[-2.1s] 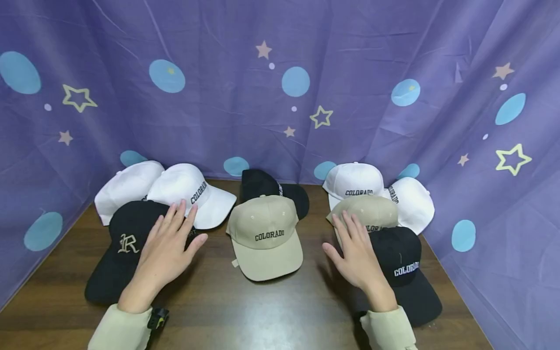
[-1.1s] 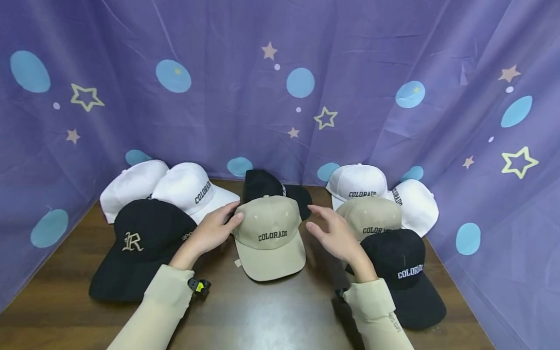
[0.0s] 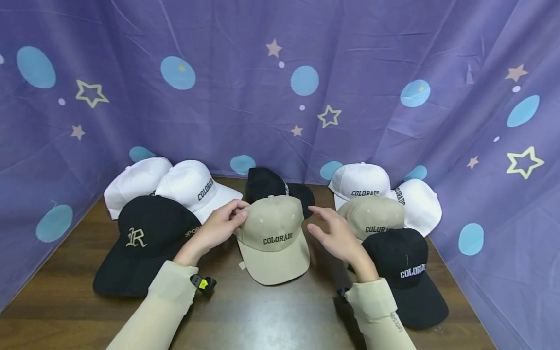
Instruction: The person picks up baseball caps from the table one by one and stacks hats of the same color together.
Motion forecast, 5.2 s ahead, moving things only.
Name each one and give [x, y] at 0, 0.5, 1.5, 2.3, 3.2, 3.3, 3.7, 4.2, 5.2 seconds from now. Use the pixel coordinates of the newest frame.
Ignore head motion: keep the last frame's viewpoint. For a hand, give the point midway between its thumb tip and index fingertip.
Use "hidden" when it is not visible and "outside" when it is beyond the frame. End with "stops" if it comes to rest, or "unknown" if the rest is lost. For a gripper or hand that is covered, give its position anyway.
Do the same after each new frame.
beige Colorado cap: [273, 238] [277, 250] [278, 271] [281, 277] [280, 275] [280, 275] [280, 274] [280, 269] [279, 267]
left hand: [243, 211] [251, 217] [250, 231] [252, 236] [250, 235] [250, 235] [250, 234] [250, 229] [249, 215]
right hand: [302, 216] [302, 215] [307, 238] [311, 242] [308, 241] [307, 241] [307, 240] [307, 236] [361, 208]

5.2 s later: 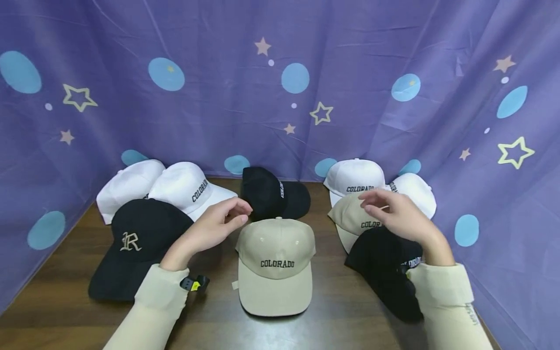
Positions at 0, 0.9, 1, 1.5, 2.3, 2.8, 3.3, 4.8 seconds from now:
beige Colorado cap: [355, 219] [355, 219] [362, 215] [363, 213] [356, 185] [314, 225] [287, 245] [276, 266]
left hand: [243, 215] [247, 218] [247, 218] [248, 219] [244, 213] [248, 202] [255, 206] [246, 227]
right hand: [355, 204] [381, 196] [381, 197] [386, 197] [382, 169] [354, 192] [323, 211] [304, 231]

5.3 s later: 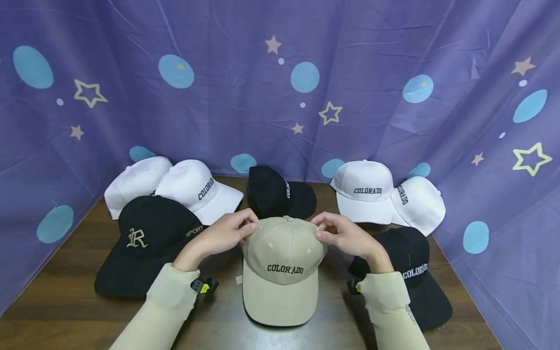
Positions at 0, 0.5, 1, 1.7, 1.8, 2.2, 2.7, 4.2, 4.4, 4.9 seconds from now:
beige Colorado cap: [282, 268] [281, 268] [281, 268] [280, 270] [279, 270] [280, 270] [276, 272] [206, 277] [197, 278] [175, 277]
black cap with gold R: [141, 243] [141, 243] [141, 243] [141, 243] [141, 243] [141, 243] [141, 243] [136, 250] [125, 251] [104, 252]
left hand: [251, 227] [249, 226] [251, 225] [250, 227] [249, 227] [250, 228] [247, 228] [184, 230] [174, 229] [153, 230]
right hand: [306, 231] [306, 231] [306, 231] [308, 235] [308, 235] [306, 236] [304, 237] [246, 239] [237, 238] [217, 235]

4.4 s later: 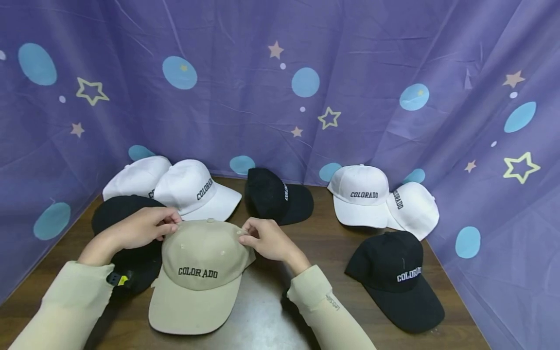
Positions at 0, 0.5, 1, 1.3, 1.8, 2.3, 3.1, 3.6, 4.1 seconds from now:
beige Colorado cap: [199, 274] [177, 273] [170, 277] [172, 276] [173, 270] stops
black Colorado cap: [396, 277] [396, 277] [396, 277] [396, 277] [396, 277] [396, 277] [396, 277] [386, 285] [372, 283]
black cap with gold R: [125, 248] [104, 249] [97, 251] [96, 250] [90, 249] stops
left hand: [173, 228] [151, 229] [142, 231] [139, 231] [143, 212] [183, 206] [262, 236] [266, 242] [273, 244]
right hand: [235, 238] [215, 235] [207, 236] [206, 232] [234, 227] [308, 215] [401, 227] [395, 243] [378, 235]

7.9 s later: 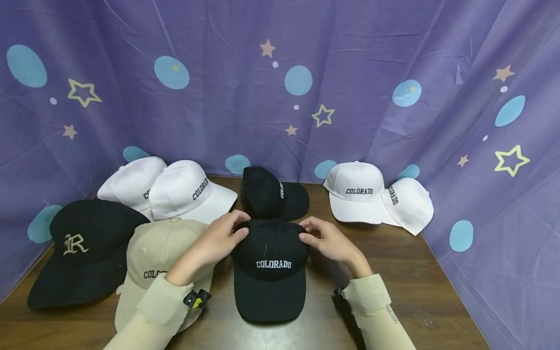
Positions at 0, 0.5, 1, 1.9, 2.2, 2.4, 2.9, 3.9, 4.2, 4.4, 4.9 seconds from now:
black Colorado cap: [272, 194] [272, 194] [272, 194] [272, 194] [273, 195] [273, 194] [280, 192] [284, 169] [286, 189] [289, 205] [287, 242]
left hand: [242, 223] [242, 223] [239, 215] [248, 180] [242, 187] [248, 198] [259, 183] [278, 140] [283, 152] [282, 164] [277, 189]
right hand: [292, 233] [298, 227] [308, 220] [318, 213] [317, 215] [317, 214] [317, 215] [320, 211] [330, 198] [334, 191] [326, 198]

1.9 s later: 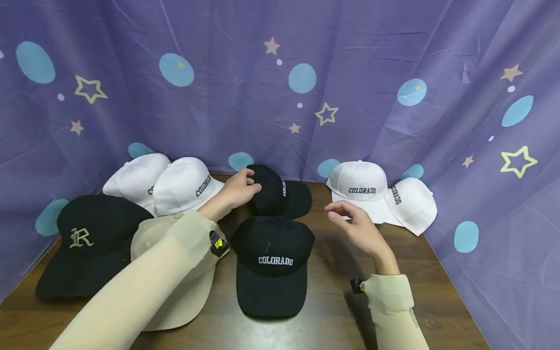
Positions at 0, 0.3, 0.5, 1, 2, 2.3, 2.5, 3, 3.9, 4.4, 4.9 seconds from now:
black Colorado cap: [277, 193] [276, 192] [276, 192] [282, 190] [286, 167] [288, 187] [291, 203] [288, 240] [276, 266] [276, 271] [275, 271]
left hand: [250, 177] [244, 185] [251, 195] [261, 180] [281, 138] [286, 150] [284, 161] [279, 187] [260, 210] [259, 218] [255, 221]
right hand: [320, 211] [319, 213] [319, 213] [319, 214] [322, 210] [332, 197] [336, 190] [328, 197] [311, 235] [309, 239] [306, 241]

